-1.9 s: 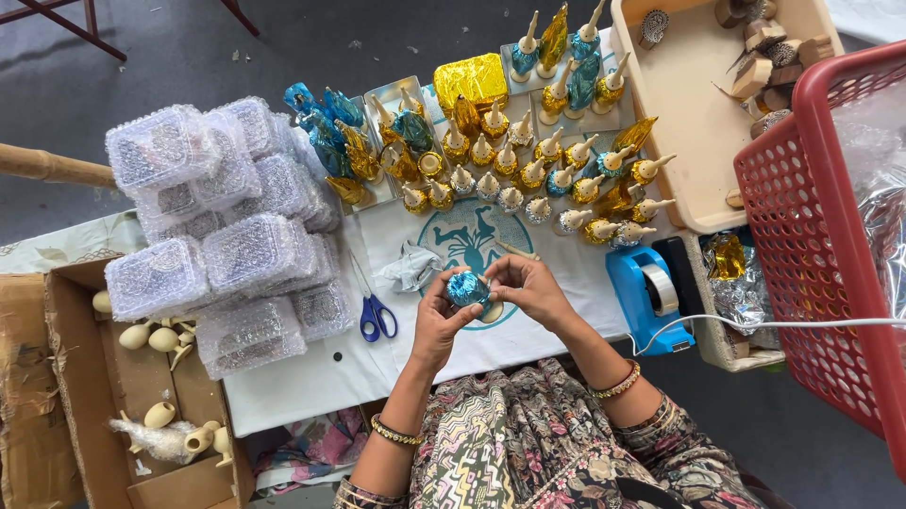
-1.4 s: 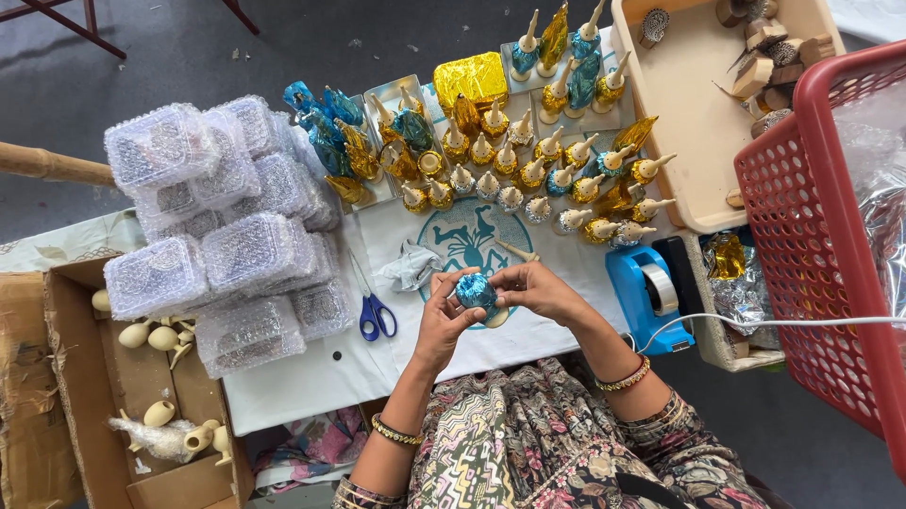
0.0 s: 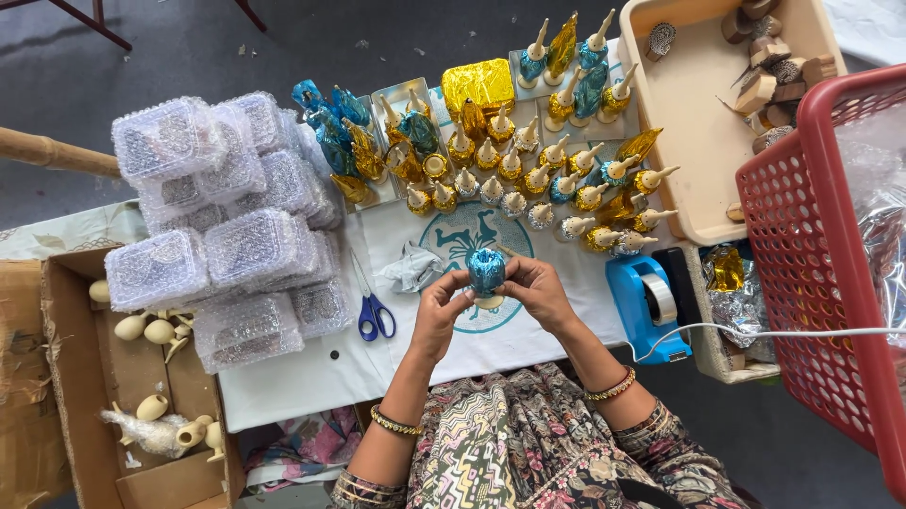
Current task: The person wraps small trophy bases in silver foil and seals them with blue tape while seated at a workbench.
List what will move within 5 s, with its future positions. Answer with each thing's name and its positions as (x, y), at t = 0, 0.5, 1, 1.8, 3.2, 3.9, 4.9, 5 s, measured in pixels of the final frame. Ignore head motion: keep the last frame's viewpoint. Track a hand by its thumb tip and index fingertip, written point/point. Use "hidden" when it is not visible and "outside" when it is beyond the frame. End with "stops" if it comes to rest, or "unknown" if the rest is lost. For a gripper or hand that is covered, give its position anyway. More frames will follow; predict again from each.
blue foil-wrapped wooden trophy base: (487, 274) (489, 275) (494, 278) (488, 274) (475, 270) (465, 263) stops
left hand: (474, 294)/(478, 279) (475, 293)/(468, 287) (487, 296)/(486, 292) (479, 290)/(476, 289) (493, 293)/(441, 254) (471, 281)/(472, 259) stops
right hand: (497, 288)/(500, 281) (499, 286)/(502, 281) (501, 285)/(503, 282) (499, 289)/(506, 280) (494, 279)/(497, 275) (481, 264)/(484, 266) (482, 266)/(477, 251) (480, 265)/(476, 253)

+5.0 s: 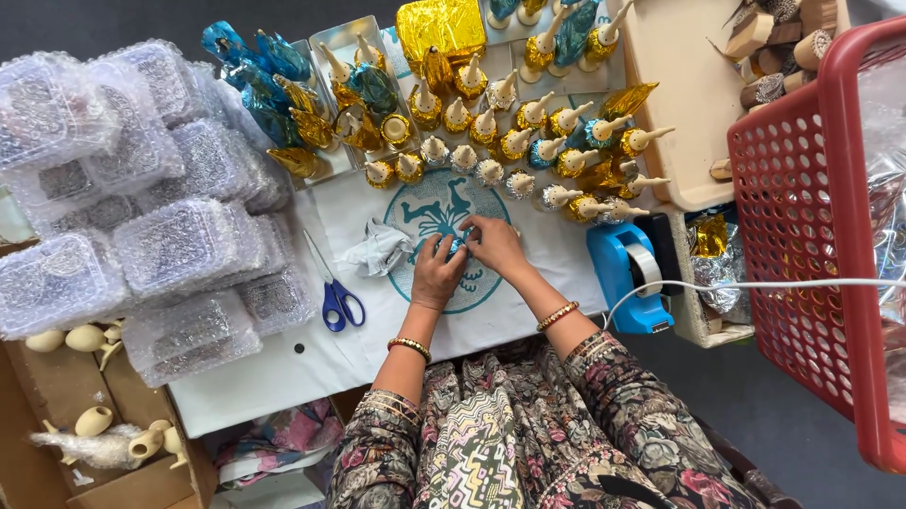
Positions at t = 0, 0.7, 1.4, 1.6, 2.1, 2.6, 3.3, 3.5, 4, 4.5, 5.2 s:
left hand: (462, 258)/(463, 246) (465, 252)/(463, 248) (469, 256)/(466, 244) (469, 254)/(467, 246) (469, 248)/(467, 244) stops
right hand: (469, 242)/(463, 229) (473, 247)/(468, 218) (474, 245)/(478, 219) (509, 234)/(512, 222) (574, 352)/(567, 347) (650, 312)/(654, 307) (667, 316)/(688, 296) (667, 316)/(690, 304) (662, 318)/(686, 308) (659, 315)/(680, 306) (585, 344)/(588, 336)

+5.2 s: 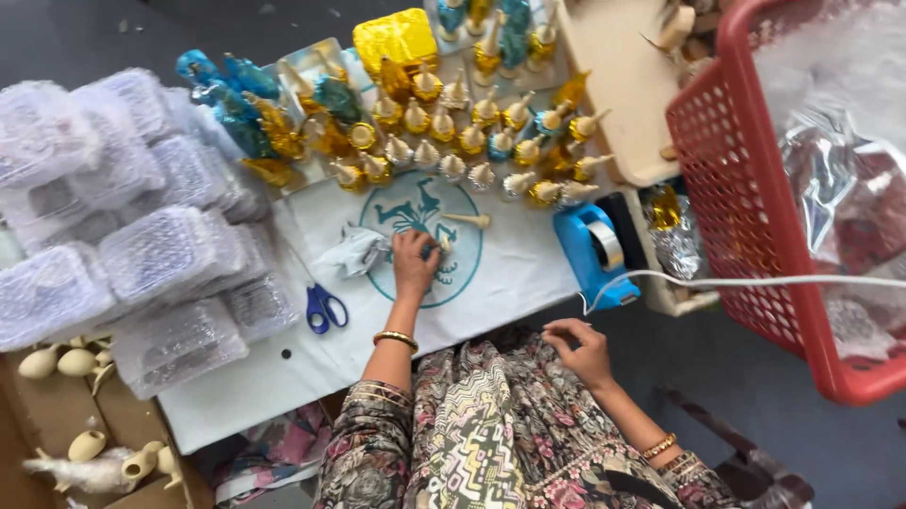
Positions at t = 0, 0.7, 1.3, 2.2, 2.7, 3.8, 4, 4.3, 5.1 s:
left hand: (438, 250)/(433, 246) (438, 257)/(433, 250) (438, 259)/(434, 254) (439, 258)/(426, 237) (439, 263)/(429, 233) (432, 271)/(430, 244) (430, 271)/(433, 251) (433, 268)/(435, 251) (424, 244)/(421, 235)
right hand: (547, 335)/(549, 328) (442, 250)/(437, 229) (449, 240)/(453, 227) (448, 254)/(439, 245) (441, 252)/(442, 249) (440, 251)/(442, 246) (439, 254)/(443, 248) (442, 271)/(446, 267) (445, 254)/(434, 248)

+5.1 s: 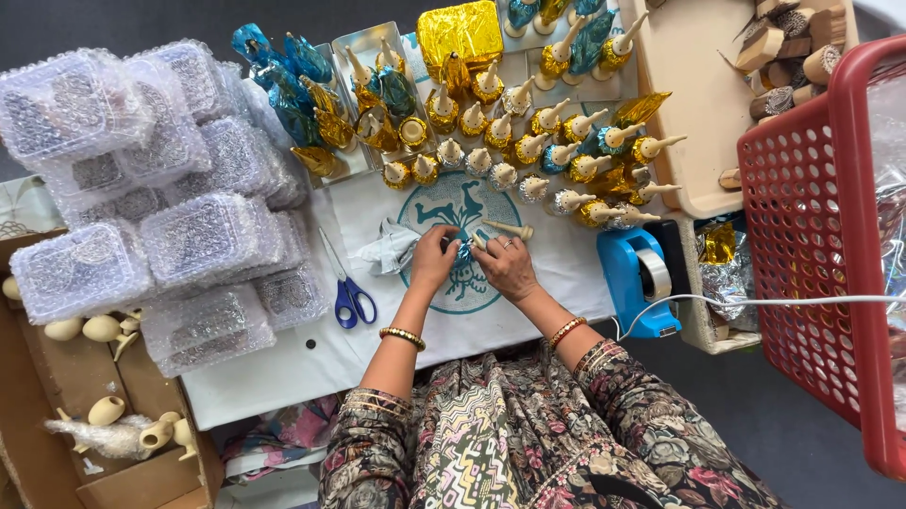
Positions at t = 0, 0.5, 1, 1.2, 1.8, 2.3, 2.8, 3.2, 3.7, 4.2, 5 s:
left hand: (459, 242)/(456, 232) (465, 244)/(462, 242) (465, 267)/(466, 247) stops
right hand: (481, 256)/(471, 249) (481, 256)/(471, 249) (489, 262)/(472, 247) (490, 255)/(470, 226) (482, 255)/(472, 221) (483, 261)/(480, 215) (476, 244)/(459, 218) (475, 246)/(458, 225) (474, 242)/(463, 226) (473, 238)/(463, 225) (467, 240)/(467, 242)

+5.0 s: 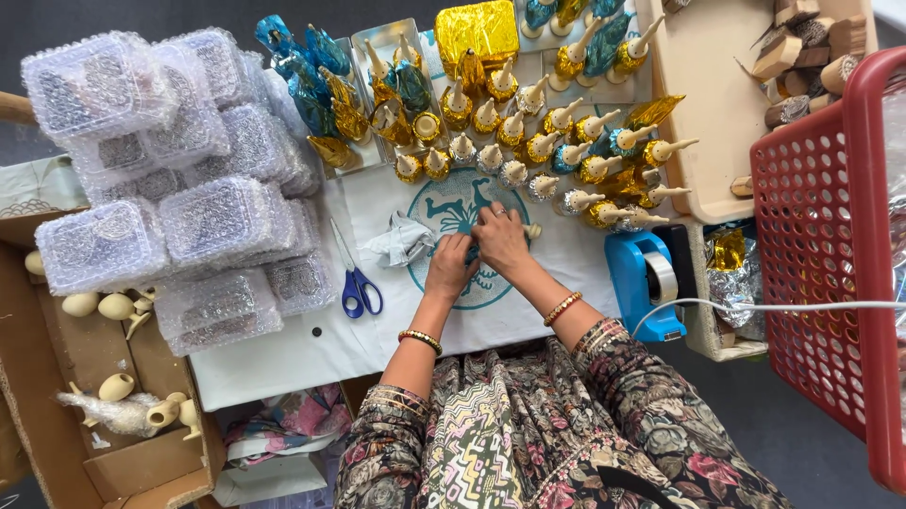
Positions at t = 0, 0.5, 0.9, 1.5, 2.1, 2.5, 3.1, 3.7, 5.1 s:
blue foil-wrapped wooden trophy base: (471, 249) (474, 253) (474, 251) (474, 251) (478, 234) (484, 233) (483, 237) (485, 235) (481, 227)
tapered wooden spire: (529, 230) (529, 230) (529, 230) (529, 230) (529, 230) (529, 230) (529, 230) (529, 230) (516, 218)
left hand: (477, 259)/(472, 242) (477, 264)/(472, 245) (477, 262)/(471, 243) (476, 261)/(474, 241) (460, 229)/(451, 203) (487, 249)/(479, 214) (485, 236)/(483, 216) (482, 233)/(478, 226) (474, 224)/(479, 210)
right hand: (479, 235)/(479, 237) (486, 248)/(478, 243) (482, 242)/(475, 241) (489, 244)/(477, 237) (480, 251)/(483, 220) (484, 250)/(485, 208) (481, 249)/(488, 212) (482, 250)/(488, 217) (523, 234)/(515, 203)

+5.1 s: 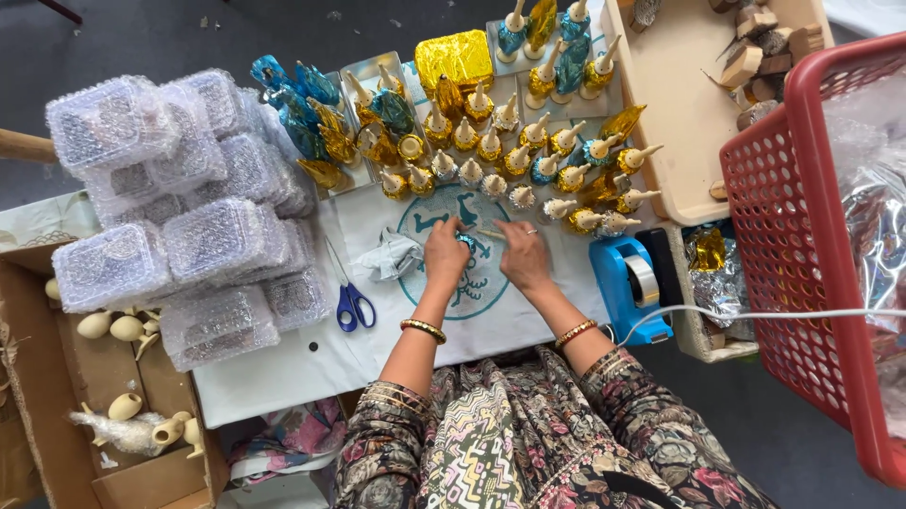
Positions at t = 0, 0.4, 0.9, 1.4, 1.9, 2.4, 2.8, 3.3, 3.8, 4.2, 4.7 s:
blue foil-wrapped wooden trophy base: (464, 245) (466, 247) (462, 253) (462, 257) (461, 256) (463, 256) (466, 252) (469, 254) (460, 251) (382, 213) (392, 205)
tapered wooden spire: (494, 233) (510, 234) (473, 245) (469, 254) (471, 252) (475, 255) (472, 250) (478, 251) (464, 244) (384, 204) (394, 196)
left hand: (458, 241)/(462, 228) (450, 245)/(457, 228) (470, 267)/(463, 229) (468, 264)/(467, 236) (470, 264)/(467, 237) (470, 264)/(466, 237) (481, 275)/(462, 226) (482, 267)/(469, 233) (474, 263)/(457, 232) (400, 221)/(372, 196) (408, 211)/(386, 188)
right hand: (504, 249)/(493, 220) (507, 247)/(509, 235) (468, 250)/(466, 242) (465, 258)/(460, 248) (464, 254)/(460, 245) (466, 256)/(461, 246) (460, 260)/(460, 243) (466, 253)/(466, 246) (473, 258)/(481, 220) (507, 295)/(518, 261) (507, 300)/(516, 263)

